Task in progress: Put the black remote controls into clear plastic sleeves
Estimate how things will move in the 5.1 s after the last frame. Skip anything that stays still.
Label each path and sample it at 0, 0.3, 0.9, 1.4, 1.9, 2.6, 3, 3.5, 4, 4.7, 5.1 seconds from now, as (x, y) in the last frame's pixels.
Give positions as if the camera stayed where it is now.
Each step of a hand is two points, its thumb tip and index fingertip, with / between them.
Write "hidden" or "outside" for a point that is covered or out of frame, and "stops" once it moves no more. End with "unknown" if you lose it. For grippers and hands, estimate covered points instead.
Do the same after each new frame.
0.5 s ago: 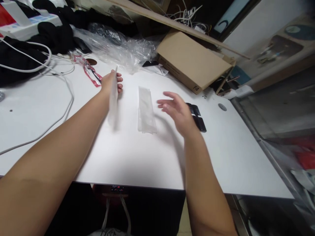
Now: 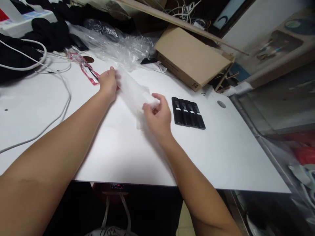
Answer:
clear plastic sleeve: (134, 94) (146, 89) (146, 93) (145, 96) (145, 100) (144, 100) (139, 100) (126, 107) (121, 107) (124, 107) (125, 106)
left hand: (114, 63)/(114, 74) (121, 65)/(118, 72) (126, 67)/(121, 81) (125, 68)/(121, 82) (127, 74)/(122, 84) (125, 75)/(121, 84) (117, 78)/(111, 83) (150, 121)/(156, 96) (140, 112)/(148, 98) (141, 114)/(144, 106) (141, 113)/(144, 108)
right hand: (146, 104)/(151, 95) (169, 95)/(175, 91) (172, 98)/(173, 95) (172, 96)/(169, 103) (170, 98)/(170, 105) (169, 97)/(169, 103) (165, 100)/(168, 99) (154, 100)/(157, 98) (151, 105)/(153, 101) (145, 108)/(150, 107) (150, 116)/(148, 107)

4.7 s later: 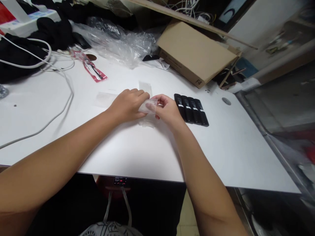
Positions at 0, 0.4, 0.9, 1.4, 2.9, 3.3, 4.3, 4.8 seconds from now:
black remote control: (180, 108) (180, 108) (180, 107) (179, 107) (170, 85) (162, 87) (149, 104) (142, 104)
clear plastic sleeve: (125, 103) (127, 102) (129, 102) (124, 98) (107, 85) (113, 87) (117, 93) (117, 96)
left hand: (143, 110)/(146, 103) (143, 109)/(146, 104) (136, 106)/(142, 101) (133, 101)/(138, 94) (122, 87)/(126, 78) (126, 91)/(131, 81) (142, 100)/(145, 101) (149, 109)/(155, 101)
right hand: (147, 104)/(152, 103) (152, 112)/(150, 103) (164, 106)/(162, 99) (177, 114)/(181, 103) (192, 82)/(190, 90) (184, 82)/(181, 90) (151, 105)/(151, 101) (150, 106)/(147, 104)

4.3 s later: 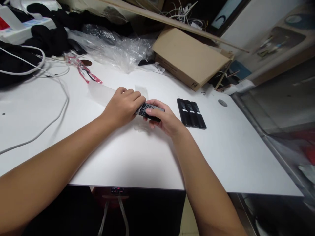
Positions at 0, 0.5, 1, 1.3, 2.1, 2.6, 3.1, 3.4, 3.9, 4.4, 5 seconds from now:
black remote control: (143, 109) (136, 110) (147, 93) (144, 97) (141, 103) (137, 103) (126, 100) (137, 99) (117, 88) (116, 86) (109, 89)
clear plastic sleeve: (111, 98) (111, 102) (132, 83) (127, 88) (125, 97) (120, 99) (129, 101) (142, 101) (124, 97) (123, 93) (114, 102)
left hand: (137, 105)/(141, 105) (145, 113)/(150, 106) (148, 107)/(144, 101) (146, 107)/(145, 104) (143, 105)/(141, 107) (140, 100)/(141, 102) (155, 111)/(155, 114) (129, 87)/(126, 105) (115, 84)/(117, 82) (113, 80)/(119, 78) (111, 82)/(117, 82)
right hand: (145, 110)/(146, 106) (144, 111)/(142, 109) (155, 99)/(156, 97) (152, 100)/(153, 101) (152, 93)/(143, 103) (149, 95)/(141, 101) (139, 108)/(139, 107) (143, 103)/(147, 100) (142, 105)/(140, 100) (137, 112)/(137, 112) (145, 109)/(144, 107)

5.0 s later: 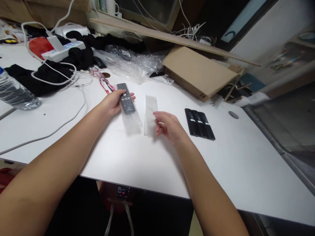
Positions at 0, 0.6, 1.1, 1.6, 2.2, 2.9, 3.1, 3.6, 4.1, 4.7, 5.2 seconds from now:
black remote control: (125, 98) (122, 99) (119, 100) (111, 104) stops
clear plastic sleeve: (128, 109) (122, 106) (116, 103) (106, 110) stops
black remote control: (192, 122) (192, 122) (192, 122) (191, 121) (181, 118) (158, 113) (150, 118) (161, 110) (177, 115) stops
left hand: (126, 92)/(130, 92) (123, 102)/(118, 97) (124, 103)/(123, 99) (152, 105)/(144, 108) (148, 108)/(143, 109) (156, 112)/(165, 99) (157, 113)/(166, 98) (156, 114)/(161, 104) (158, 136)/(157, 133) (153, 136)/(156, 128) (150, 133)/(153, 130)
right hand: (155, 117)/(154, 115) (168, 111)/(168, 111) (186, 118)/(189, 115) (189, 124)/(191, 115) (180, 124)/(184, 118) (161, 124)/(154, 114) (156, 128)/(148, 122) (160, 118)/(159, 114) (173, 112)/(174, 111) stops

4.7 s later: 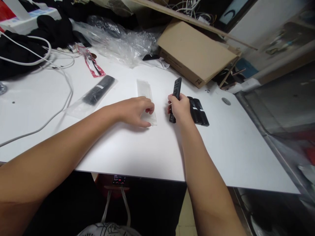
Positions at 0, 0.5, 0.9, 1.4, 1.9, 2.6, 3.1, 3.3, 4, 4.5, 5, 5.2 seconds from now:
black remote control: (175, 100) (175, 100) (174, 100) (164, 120) (165, 115) (167, 114) (165, 113) (164, 112) (162, 110) (159, 107) (157, 104) (157, 104)
clear plastic sleeve: (146, 100) (146, 100) (145, 101) (142, 87) (142, 85) (144, 85) (144, 84) (139, 83) (141, 84) (139, 73) (135, 72) (135, 74)
left hand: (148, 123)/(150, 115) (145, 121)/(148, 118) (148, 114)/(147, 116) (147, 98)/(147, 99) (145, 96)/(148, 96) (145, 96)/(150, 94) (145, 96)/(150, 92) (145, 98)/(152, 93) (151, 103)/(156, 90) (150, 82)/(150, 87) (150, 93)/(145, 79) (150, 95)/(146, 79)
right hand: (169, 98)/(170, 97) (169, 98)/(169, 97) (167, 98)/(169, 98) (155, 112)/(154, 115) (157, 107)/(155, 94) (159, 105)/(157, 95) (157, 103)/(157, 94) (155, 101)/(157, 96) (154, 97)/(164, 98) (153, 98)/(164, 98) (154, 100)/(158, 99) (153, 99)/(159, 98)

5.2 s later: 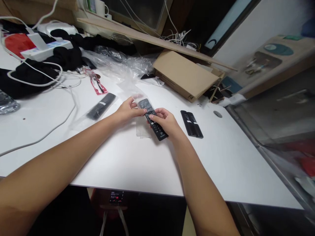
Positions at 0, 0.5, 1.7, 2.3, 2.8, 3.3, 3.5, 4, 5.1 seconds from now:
black remote control: (153, 119) (155, 116) (152, 117) (147, 111) (142, 107) (141, 105) (141, 106) (139, 103) (138, 102)
clear plastic sleeve: (134, 94) (138, 92) (135, 97) (136, 100) (133, 100) (135, 101) (135, 101) stops
left hand: (147, 112)/(143, 97) (150, 109)/(147, 99) (143, 99)/(143, 100) (138, 94)/(136, 97) (136, 94)/(135, 97) (136, 95)/(135, 97) (136, 94)/(135, 97) (135, 95)/(133, 97) (130, 92)/(137, 95)
right hand: (149, 115)/(154, 113) (150, 115)/(157, 113) (153, 119)/(150, 113) (154, 115)/(154, 113) (152, 109)/(156, 114) (154, 105)/(156, 113) (156, 105)/(157, 112) stops

